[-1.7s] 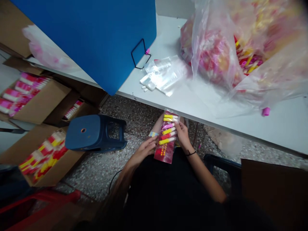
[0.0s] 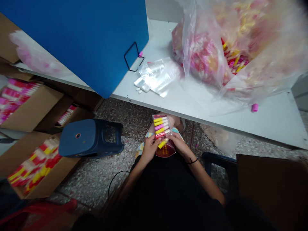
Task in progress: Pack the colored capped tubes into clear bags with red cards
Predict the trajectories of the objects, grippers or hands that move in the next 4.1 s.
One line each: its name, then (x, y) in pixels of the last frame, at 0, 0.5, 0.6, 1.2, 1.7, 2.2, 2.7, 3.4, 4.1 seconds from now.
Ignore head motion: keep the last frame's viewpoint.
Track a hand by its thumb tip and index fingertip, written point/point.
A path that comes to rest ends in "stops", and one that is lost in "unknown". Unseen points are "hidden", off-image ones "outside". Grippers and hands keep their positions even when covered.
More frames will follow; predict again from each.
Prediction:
dark red printed card: (165, 145) (166, 147) (164, 145) (165, 147) (164, 148) (166, 153) (167, 153) (166, 152) (161, 151)
left hand: (164, 138)/(163, 137) (163, 141)/(163, 138) (161, 138)/(161, 138) (161, 136)/(162, 134) (159, 135)/(160, 139) (158, 127)/(159, 124) (160, 128)/(161, 126) (161, 131)/(161, 130) (160, 133)/(160, 132)

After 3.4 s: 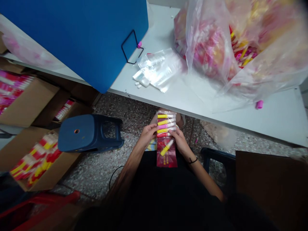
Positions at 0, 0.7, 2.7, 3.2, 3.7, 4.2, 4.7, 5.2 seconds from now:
clear bag of colored tubes: (166, 130) (164, 129) (163, 124) (162, 122) (165, 121) (167, 122) (163, 122) (164, 121)
dark red printed card: (167, 150) (161, 149) (162, 143) (158, 139) (156, 132) (159, 134) (156, 137) (154, 130)
right hand: (169, 130)/(167, 127) (168, 130)/(165, 126) (167, 131)/(166, 128) (166, 127)/(165, 130) (160, 132)/(162, 140) (178, 119)/(173, 121) (172, 120)/(169, 122) (170, 119)/(167, 121)

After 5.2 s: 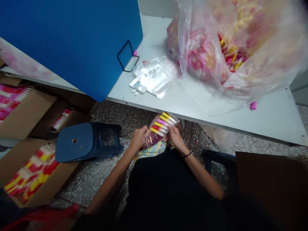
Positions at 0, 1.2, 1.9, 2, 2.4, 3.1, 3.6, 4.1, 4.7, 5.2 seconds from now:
clear bag of colored tubes: (162, 126) (158, 130) (171, 151) (169, 144) (167, 145) (168, 150) (168, 148) (169, 150) stops
dark red printed card: (153, 136) (162, 151) (189, 141) (179, 125) (166, 127) (170, 131) (171, 130) (171, 131) (175, 130) (176, 131)
left hand: (150, 131)/(148, 134) (159, 155)/(156, 143) (168, 147)/(166, 147) (166, 138)/(164, 140) (163, 141)/(162, 141) (163, 145)/(160, 148) (163, 146)/(162, 146) (164, 152)/(162, 150) (166, 155)/(165, 152) (166, 153)/(165, 153)
right hand: (168, 124)/(165, 126) (165, 136)/(163, 143) unknown

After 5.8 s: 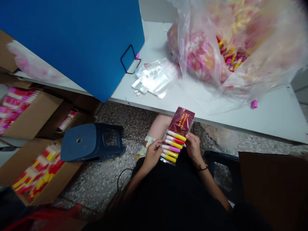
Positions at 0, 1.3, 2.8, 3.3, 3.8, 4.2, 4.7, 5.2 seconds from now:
clear bag of colored tubes: (173, 146) (170, 151) (166, 138) (169, 143) (169, 147) (171, 148) stops
dark red printed card: (180, 127) (174, 135) (166, 126) (170, 128) (170, 131) (173, 134) stops
red tube with white cap: hidden hidden hidden (195, 94) (175, 119) (176, 126) (177, 127) (177, 128)
left hand: (163, 149)/(165, 143) (166, 142)/(167, 143) (161, 135)/(178, 124) (164, 136)/(181, 127) (167, 142)/(185, 132) (172, 144)/(187, 136) (176, 147)/(189, 139) (176, 146)/(188, 139)
right hand: (185, 135)/(182, 136) (177, 143)/(175, 148) (227, 61)/(229, 65) (195, 92)/(198, 77) (178, 123)/(173, 114) (174, 133)/(169, 124) (173, 130)/(175, 129) (173, 133)/(171, 129)

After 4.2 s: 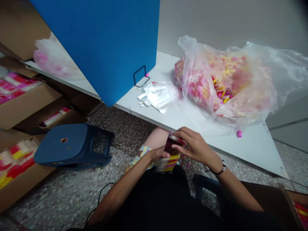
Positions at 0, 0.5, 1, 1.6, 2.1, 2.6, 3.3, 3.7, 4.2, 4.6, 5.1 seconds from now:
clear bag of colored tubes: (168, 161) (170, 163) (169, 163) (171, 162) (171, 162) (170, 164) (172, 164) (175, 162) (179, 163) (177, 163) (173, 160)
dark red printed card: (172, 147) (173, 149) (172, 149) (175, 149) (173, 150) (174, 147) (179, 143) (179, 146) (182, 149) (231, 113) (189, 112)
red tube with white cap: (177, 139) (178, 141) (178, 142) (180, 140) (179, 143) (173, 153) (176, 155) (177, 157) (181, 159) (180, 159) (177, 153)
left hand: (171, 157)/(184, 152) (174, 160)/(185, 155) (174, 160)/(184, 155) (174, 143)/(179, 143) (173, 138)/(179, 138) (172, 135)/(175, 144) (174, 137)/(179, 139) (175, 137)/(179, 144) (182, 151)/(180, 155) (181, 151)/(183, 154) (174, 146)/(178, 149)
right hand: (175, 146)/(171, 137) (174, 143)/(176, 142) (174, 146)/(172, 142) (178, 141)/(179, 142) (177, 143)/(173, 143) (179, 154)/(173, 140) (176, 162)/(164, 137) (188, 140)/(184, 128) (193, 143)/(191, 144) (274, 105)/(273, 105) (204, 136)/(204, 133)

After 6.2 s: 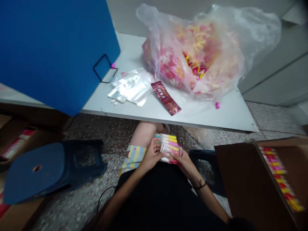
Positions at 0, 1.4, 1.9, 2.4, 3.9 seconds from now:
clear bag of colored tubes: (168, 148) (290, 189) hidden hidden hidden
dark red printed card: (166, 98) (166, 98) (166, 98) (173, 102) (144, 140)
empty clear bag: hidden hidden hidden (136, 93) (129, 145)
left hand: (167, 154)/(160, 141) (155, 122)/(152, 120) (89, 58)/(96, 60) (139, 88)/(136, 86) (143, 135)/(145, 132)
right hand: (169, 153)/(169, 146) outside (196, 107)/(191, 102) (166, 119)/(166, 108) (167, 130)/(166, 135)

